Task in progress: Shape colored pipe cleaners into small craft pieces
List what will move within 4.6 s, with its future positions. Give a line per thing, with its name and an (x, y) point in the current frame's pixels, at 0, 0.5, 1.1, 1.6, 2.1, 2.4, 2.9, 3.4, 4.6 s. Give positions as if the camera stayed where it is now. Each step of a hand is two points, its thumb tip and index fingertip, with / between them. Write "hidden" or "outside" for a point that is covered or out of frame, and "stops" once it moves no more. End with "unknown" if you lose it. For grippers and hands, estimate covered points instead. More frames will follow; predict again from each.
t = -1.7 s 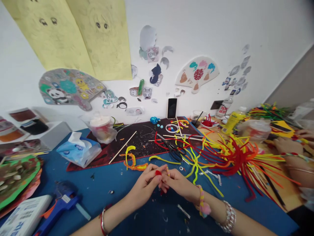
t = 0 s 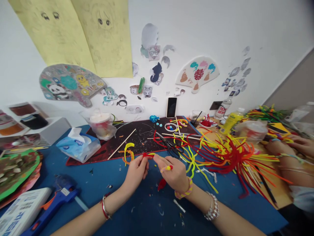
short red pipe cleaner: (147, 155) (148, 158) (154, 163) (153, 163) (153, 162) (156, 159) (162, 162) (161, 164) (163, 170)
left hand: (149, 157)/(151, 162) (150, 160)/(149, 169) (150, 166)/(150, 170) (150, 168)/(150, 171) (147, 172)/(150, 170) (147, 172)/(150, 170) (148, 171)/(157, 161) (152, 168)/(154, 173) (157, 170)/(153, 180)
right hand: (161, 166)/(153, 157) (157, 167)/(150, 159) (156, 167)/(155, 174) (156, 166)/(156, 170) (156, 163)/(156, 167) (155, 163)/(157, 167) (160, 157)/(163, 165) (161, 162)/(162, 163) (163, 170)/(160, 170)

